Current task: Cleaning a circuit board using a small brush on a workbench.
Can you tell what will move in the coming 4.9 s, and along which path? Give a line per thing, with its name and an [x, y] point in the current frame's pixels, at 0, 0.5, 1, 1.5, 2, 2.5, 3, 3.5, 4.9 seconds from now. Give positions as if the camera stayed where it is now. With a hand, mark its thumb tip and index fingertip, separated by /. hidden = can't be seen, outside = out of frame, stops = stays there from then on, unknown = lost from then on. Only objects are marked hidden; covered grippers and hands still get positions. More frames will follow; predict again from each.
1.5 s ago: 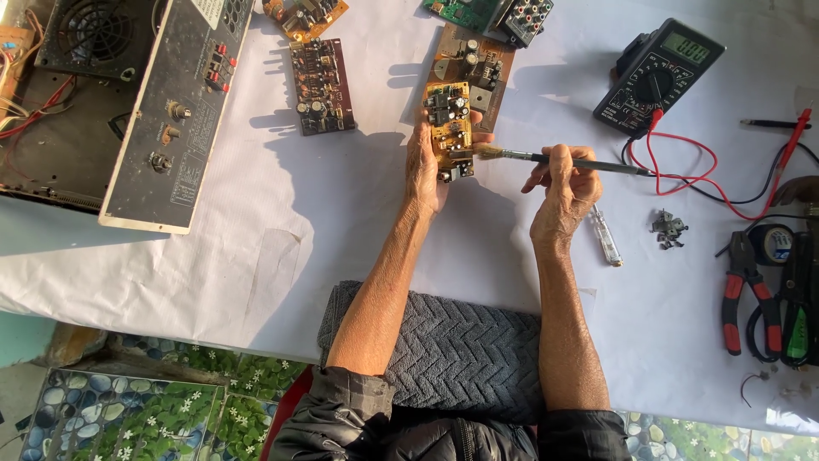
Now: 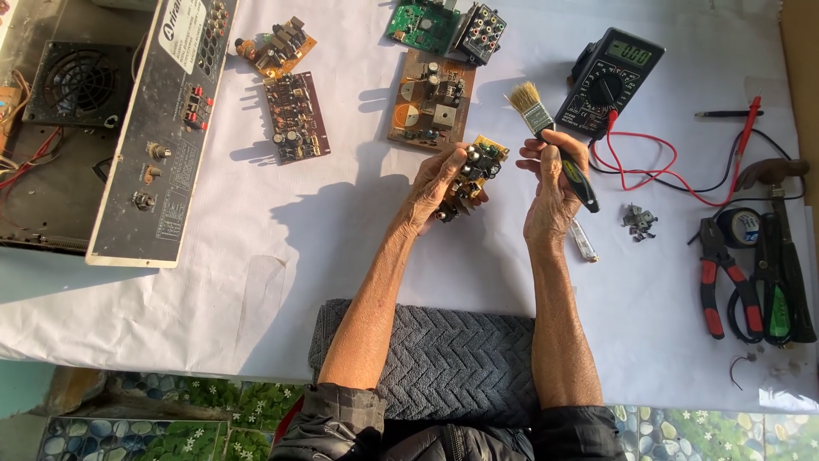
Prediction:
small yellow circuit board with black connector block: [468, 177] [483, 179] [476, 185] [479, 177] [471, 172] [481, 158] [464, 153] [458, 146] [451, 154]
small paintbrush with black handle: [553, 143] [556, 156] [551, 155] [541, 155] [519, 156] [541, 158] [529, 165] [527, 165] [540, 157]
left hand: [460, 146]/[479, 141] [497, 195]/[492, 158] [479, 224]/[479, 160] [473, 182]/[474, 163] [448, 152]/[457, 155] [459, 164]/[458, 133] [451, 154]/[451, 122] [447, 154]/[434, 125] [437, 145]/[448, 128]
right hand: [558, 144]/[554, 134] [558, 147]/[550, 142] [548, 143]/[540, 142] [542, 144]/[532, 143] [508, 152]/[505, 147] [526, 149]/[524, 144] [506, 157]/[506, 152] [512, 155]/[505, 150] [552, 147]/[531, 146]

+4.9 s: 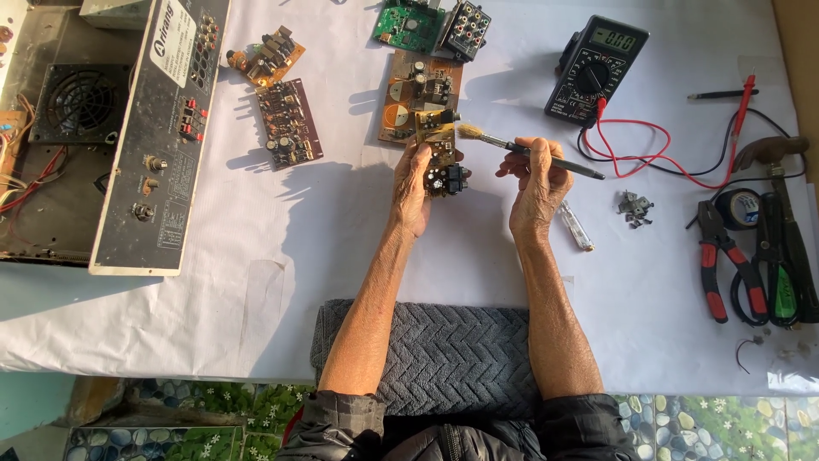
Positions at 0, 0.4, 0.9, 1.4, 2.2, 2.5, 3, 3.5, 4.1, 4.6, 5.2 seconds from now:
small paintbrush with black handle: [529, 151] [518, 153] [528, 155] [507, 159] [515, 159] [509, 157] [507, 161] [505, 167] [497, 172] [503, 172] [532, 136]
left hand: [426, 145]/[437, 128] [427, 146]/[443, 134] [419, 145]/[431, 131] [422, 142]/[429, 126] [432, 143]/[435, 126] [435, 140]/[440, 125] [432, 138]/[439, 122] [431, 137]/[437, 120] [438, 133]/[430, 117] [427, 145]/[426, 134] [421, 132]/[432, 115]
right hand: [539, 141]/[519, 141] [527, 143]/[513, 141] [540, 144]/[521, 148] [513, 143]/[500, 149] [512, 144]/[498, 149] [510, 144]/[497, 150] [504, 146]/[493, 152] [497, 152]/[486, 155] [489, 162]/[479, 162] [487, 159]/[480, 160] [511, 117]/[503, 122]

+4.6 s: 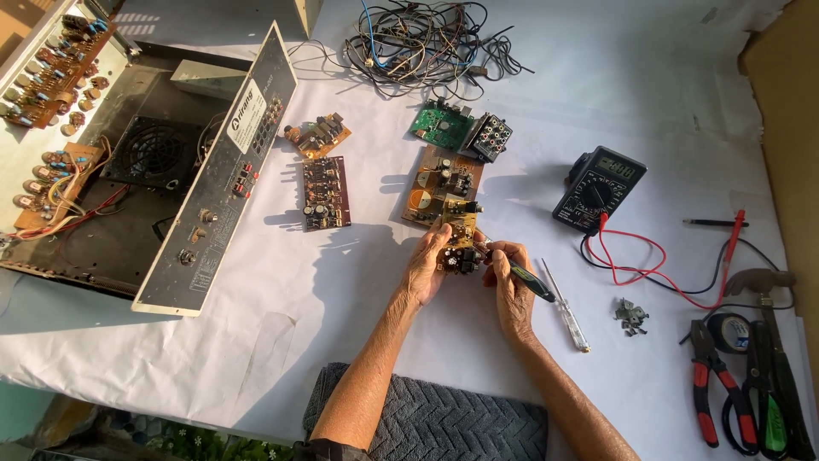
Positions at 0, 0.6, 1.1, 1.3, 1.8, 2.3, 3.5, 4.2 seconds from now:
small yellow circuit board with black connector block: [459, 238] [455, 233] [451, 234] [446, 234] [449, 231] [451, 232] [445, 228] [445, 226]
small paintbrush with black handle: [509, 265] [539, 239] [513, 235] [525, 236] [534, 232] [532, 234] [514, 221] [513, 221]
left hand: [444, 229]/[444, 216] [440, 218]/[452, 204] [426, 221]/[449, 214] [419, 215]/[455, 213] [425, 222]/[440, 214] [430, 229]/[432, 216] [426, 223]/[427, 206] [422, 224]/[424, 211]
right hand: [496, 252]/[490, 251] [522, 219]/[514, 221] [515, 219]/[506, 218] [534, 217]/[514, 219] [550, 215]/[524, 221] [548, 215]/[522, 220] [512, 214]/[503, 211] [521, 215]/[508, 211]

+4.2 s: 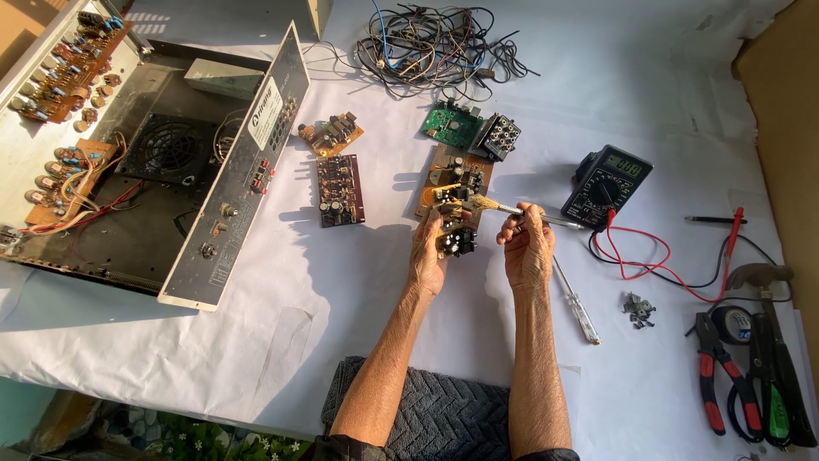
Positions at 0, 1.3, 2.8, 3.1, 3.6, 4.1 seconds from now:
right hand: [533, 206]/[520, 203] [511, 209]/[508, 212] [541, 210]/[525, 213] [539, 210]/[523, 212] [543, 208]/[525, 210] [536, 207]/[516, 212]

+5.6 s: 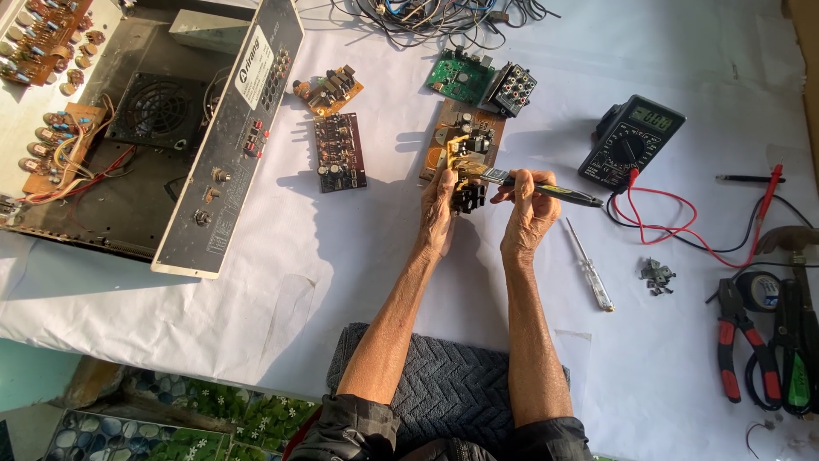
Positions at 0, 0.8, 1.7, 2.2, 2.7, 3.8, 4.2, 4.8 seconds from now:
small paintbrush with black handle: [527, 183] [539, 183] [543, 182] [537, 183] [547, 176] [544, 176] [544, 181] [534, 184]
left hand: [445, 173]/[447, 154] [433, 179]/[435, 166] [434, 179]/[436, 169] [434, 174]/[435, 163] [445, 176]/[449, 159] [445, 173]/[441, 161] [439, 176]/[439, 166] [435, 172]/[433, 160]
right hand: [524, 170]/[514, 177] [549, 173]/[532, 175] [557, 172]/[536, 168] [547, 173]/[526, 168] [563, 174]/[546, 164] [560, 174]/[541, 160] [561, 174]/[540, 166] [551, 170]/[530, 175]

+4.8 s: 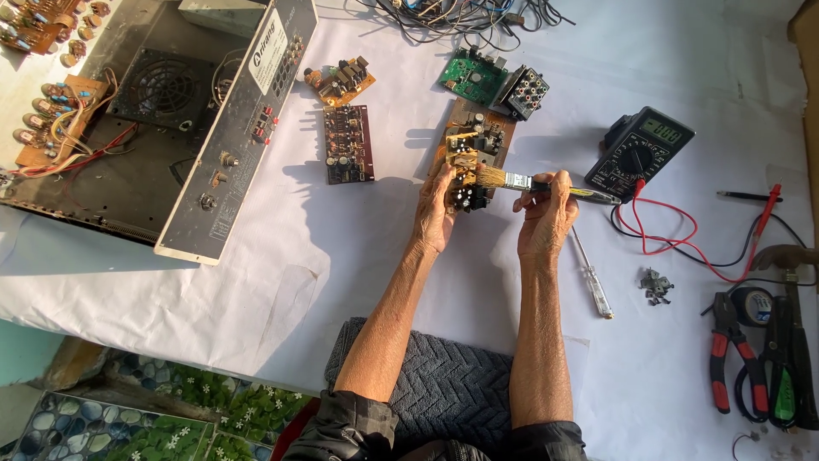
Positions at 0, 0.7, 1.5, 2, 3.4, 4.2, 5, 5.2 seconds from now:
small yellow circuit board with black connector block: [465, 173] [470, 173] [464, 170] [454, 169] [450, 157] [445, 157] [445, 161] [446, 165]
left hand: [444, 169]/[442, 157] [460, 170]/[458, 148] [445, 166]/[452, 146] [437, 164]/[451, 145] [452, 170]/[446, 142] [433, 162]/[440, 145] [453, 173]/[452, 157] [458, 176]/[452, 161]
right hand: [564, 174]/[541, 178] [534, 170]/[516, 180] [577, 178]/[551, 182] [573, 178]/[548, 181] [550, 175]/[533, 183] [568, 176]/[548, 183] [564, 176]/[542, 180] [564, 175]/[541, 179]

